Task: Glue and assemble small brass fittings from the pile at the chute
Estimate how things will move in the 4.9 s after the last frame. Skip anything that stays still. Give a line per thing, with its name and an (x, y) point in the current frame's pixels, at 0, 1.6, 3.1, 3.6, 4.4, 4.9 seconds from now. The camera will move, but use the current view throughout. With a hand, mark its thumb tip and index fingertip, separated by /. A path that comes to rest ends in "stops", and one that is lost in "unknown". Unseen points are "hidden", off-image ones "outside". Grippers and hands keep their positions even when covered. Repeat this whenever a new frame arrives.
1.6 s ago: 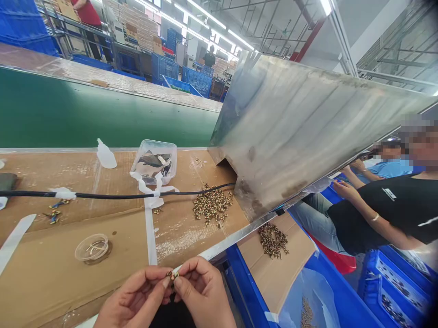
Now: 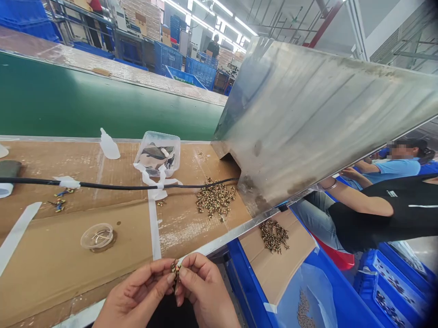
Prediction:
left hand: (174, 278)/(175, 266) (174, 271)/(175, 278) (174, 268)/(175, 275) (172, 269)/(173, 268) (171, 268)/(173, 272) (169, 269)/(167, 264)
right hand: (181, 269)/(181, 271) (183, 276)/(172, 271) (181, 272)/(174, 265) (183, 272)/(175, 267) (182, 280)/(173, 274) (182, 269)/(177, 262)

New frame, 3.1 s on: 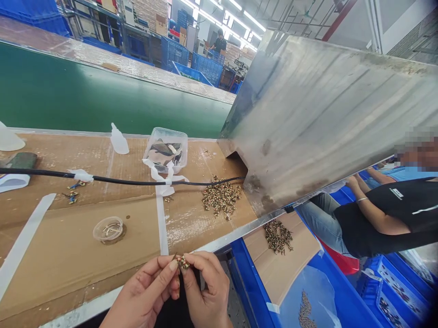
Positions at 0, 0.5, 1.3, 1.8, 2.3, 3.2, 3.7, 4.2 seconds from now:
small brass fitting: (181, 261) (180, 260) (179, 263) (179, 259) (178, 263) (176, 267) (173, 272) (170, 277)
left hand: (183, 263)/(183, 270) (181, 265)/(181, 263) (180, 263)/(181, 267) (178, 264)/(175, 259) (174, 265)/(176, 260) (169, 267)/(174, 263) (170, 283)/(175, 266) (175, 281)/(179, 285)
right hand: (188, 267)/(182, 260) (191, 268)/(183, 263) (190, 275)/(182, 269) (190, 265)/(184, 257) (182, 264)/(179, 268) (186, 270)/(180, 274) (191, 277)/(180, 276) (183, 282)/(172, 284)

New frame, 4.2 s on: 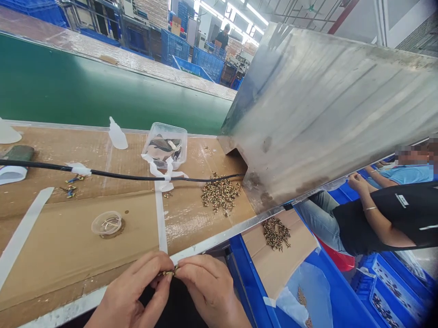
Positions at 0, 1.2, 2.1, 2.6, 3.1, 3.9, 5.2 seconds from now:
small brass fitting: (168, 272) (163, 265) (159, 250) (157, 253) (164, 255) (165, 266) (164, 273)
small brass fitting: hidden (175, 266) (198, 218) stops
left hand: (174, 276)/(178, 280) (166, 265)/(168, 271) (157, 250)/(168, 244) (161, 253)/(167, 249) (162, 256)/(169, 252) (162, 267)/(166, 272) (162, 269)/(162, 288)
right hand: (181, 276)/(171, 279) (181, 267)/(177, 273) (202, 233)/(196, 233) (171, 259)/(167, 251) (170, 263)/(165, 256) (168, 268)/(165, 273) (170, 274)/(167, 286)

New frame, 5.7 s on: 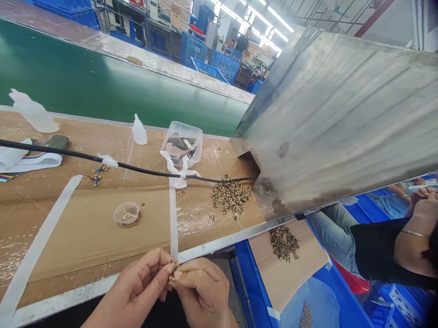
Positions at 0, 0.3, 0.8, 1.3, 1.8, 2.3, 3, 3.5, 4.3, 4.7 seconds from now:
small brass fitting: (174, 266) (176, 256) (174, 252) (174, 250) (175, 249) (175, 248) (176, 248) (176, 247) (179, 251) (179, 253)
small brass fitting: (172, 277) (184, 264) (185, 258) (184, 258) (184, 259) (184, 259) (184, 259) (189, 235) stops
left hand: (177, 261)/(172, 282) (174, 254)/(175, 271) (172, 250)/(178, 254) (173, 248)/(179, 252) (176, 246)/(180, 255) (176, 246)/(180, 259) (178, 245)/(180, 259) (179, 244)/(180, 257) (182, 250)/(180, 268) (178, 252)/(183, 254)
right hand: (178, 279)/(173, 288) (187, 266)/(184, 269) (189, 267)/(183, 265) (192, 265)/(185, 265) (190, 265)/(183, 266) (189, 264)/(184, 266) (188, 263)/(187, 266) (197, 240)/(188, 238) (186, 256)/(181, 259) (186, 257)/(182, 261)

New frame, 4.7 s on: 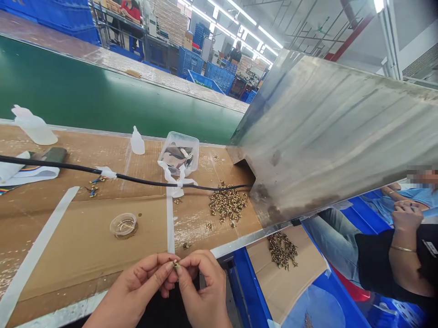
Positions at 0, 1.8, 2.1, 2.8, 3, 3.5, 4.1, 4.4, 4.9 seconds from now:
small brass fitting: (175, 263) hidden (213, 157) stops
small brass fitting: (186, 245) (186, 245) (186, 245) (185, 244) (181, 243) (167, 253) stops

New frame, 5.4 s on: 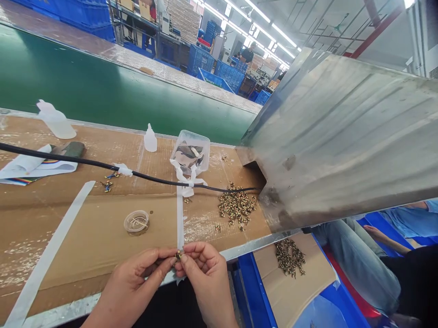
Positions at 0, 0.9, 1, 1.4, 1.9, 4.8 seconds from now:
small brass fitting: (179, 254) (179, 255) (179, 255) (178, 255) (176, 254) (213, 233)
right hand: (180, 253)/(181, 252) (182, 254)/(177, 252) (183, 255)/(176, 252) (182, 263)/(167, 248) (180, 260)/(174, 244) (224, 226)/(225, 227)

